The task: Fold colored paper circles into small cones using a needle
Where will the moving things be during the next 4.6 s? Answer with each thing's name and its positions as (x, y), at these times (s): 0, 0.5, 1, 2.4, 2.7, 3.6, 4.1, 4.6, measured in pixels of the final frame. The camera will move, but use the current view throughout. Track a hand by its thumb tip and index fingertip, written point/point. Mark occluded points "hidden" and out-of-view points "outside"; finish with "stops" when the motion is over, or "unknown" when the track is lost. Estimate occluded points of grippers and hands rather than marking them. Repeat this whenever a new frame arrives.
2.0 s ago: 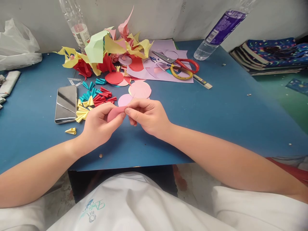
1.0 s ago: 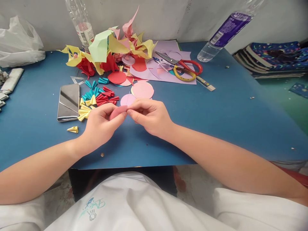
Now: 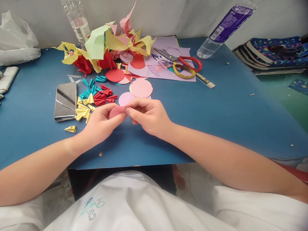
left hand: (130, 116)/(121, 120) (130, 118)/(123, 121) (127, 117)/(122, 123) (126, 115)/(112, 126) (127, 115)/(116, 125) stops
right hand: (117, 115)/(124, 114) (116, 119)/(125, 115) (118, 121)/(127, 115) (119, 120)/(124, 113) (118, 119)/(126, 116) (117, 120)/(126, 114) (115, 118)/(126, 114) (116, 115)/(126, 112)

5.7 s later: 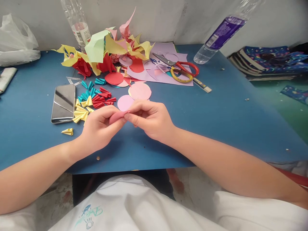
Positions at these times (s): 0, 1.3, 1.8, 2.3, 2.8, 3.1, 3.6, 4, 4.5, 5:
thin metal needle: hidden hidden hidden hidden (124, 119) (124, 119) (125, 119) (126, 116) (128, 112) (127, 114)
left hand: (125, 118)/(116, 129) (126, 117)/(113, 127) (123, 119)/(113, 128) (125, 121)/(118, 127) (125, 121)/(119, 126) (126, 121)/(122, 125) (127, 123)/(122, 123) (127, 117)/(125, 118) stops

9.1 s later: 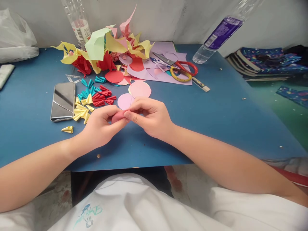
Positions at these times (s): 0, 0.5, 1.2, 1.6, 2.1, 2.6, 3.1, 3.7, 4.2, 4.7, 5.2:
pink paper circle: (118, 117) (120, 117) (121, 118) (122, 120) (123, 122) (123, 122) (122, 119) (121, 120) (122, 119) (122, 119) (128, 130)
thin metal needle: (128, 109) hidden hidden (128, 122) (128, 126) (128, 124) (128, 122) (128, 121) (128, 122) (128, 124) (136, 126)
left hand: (128, 117)/(112, 126) (130, 120)/(115, 126) (130, 121)/(114, 128) (130, 123)/(115, 129) (129, 125)/(114, 129) (129, 125)/(116, 130) (132, 123)/(122, 130) (130, 123)/(114, 128) (131, 123)/(120, 129) (132, 122)/(119, 129) (133, 132)/(119, 137)
right hand: (118, 120)/(127, 119) (118, 118)/(132, 120) (120, 117)/(141, 122) (118, 117)/(139, 120) (117, 118)/(137, 120) (117, 116)/(137, 119) (120, 114)/(126, 112) (120, 118)/(133, 116) (117, 114)/(129, 115) (116, 115)/(129, 117) (117, 123)/(129, 123)

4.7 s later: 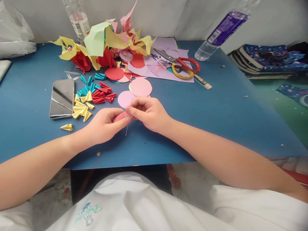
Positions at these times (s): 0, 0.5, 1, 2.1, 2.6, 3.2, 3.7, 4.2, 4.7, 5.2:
pink paper circle: (122, 117) (128, 128) (127, 125) (122, 114) (122, 114) (122, 115) (127, 127) (128, 127) (128, 128) (126, 123)
thin metal needle: (128, 122) (136, 124) (134, 122) (134, 117) (135, 117) (135, 119) (135, 125) (135, 125) (136, 126) (134, 124)
left hand: (132, 119)/(119, 127) (133, 130)/(119, 135) (132, 127)/(116, 130) (131, 117)/(113, 123) (129, 117)/(112, 122) (130, 118)/(114, 124) (131, 128)/(118, 133) (132, 128)/(117, 133) (132, 128)/(117, 134) (130, 125)/(116, 129)
right hand: (116, 112)/(129, 114) (117, 120)/(129, 121) (116, 115)/(129, 118) (123, 110)/(132, 113) (120, 109)/(133, 114) (119, 111)/(133, 115) (116, 117)/(130, 121) (115, 118)/(130, 121) (115, 118)/(130, 121) (116, 114)/(131, 119)

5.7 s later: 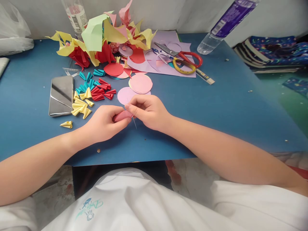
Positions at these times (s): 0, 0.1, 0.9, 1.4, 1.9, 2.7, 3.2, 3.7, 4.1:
pink paper circle: (123, 116) (123, 115) (123, 116) (123, 116) (124, 118) (130, 131) (130, 120) (125, 109) (122, 105)
thin metal needle: (133, 117) (133, 118) (133, 118) (133, 118) (134, 119) hidden hidden (134, 109) (134, 108)
left hand: (129, 119)/(115, 124) (129, 119)/(114, 124) (129, 119)/(114, 124) (130, 119)/(114, 125) (129, 121)/(114, 124) (127, 133)/(128, 134) (131, 120)/(124, 128) (130, 111)/(122, 118) (129, 108)/(121, 113)
right hand: (116, 108)/(130, 114) (116, 108)/(130, 114) (116, 109)/(129, 114) (116, 110)/(130, 115) (115, 112)/(129, 116) (118, 118)/(133, 122) (116, 109)/(131, 116) (118, 103)/(129, 109) (118, 101)/(130, 108)

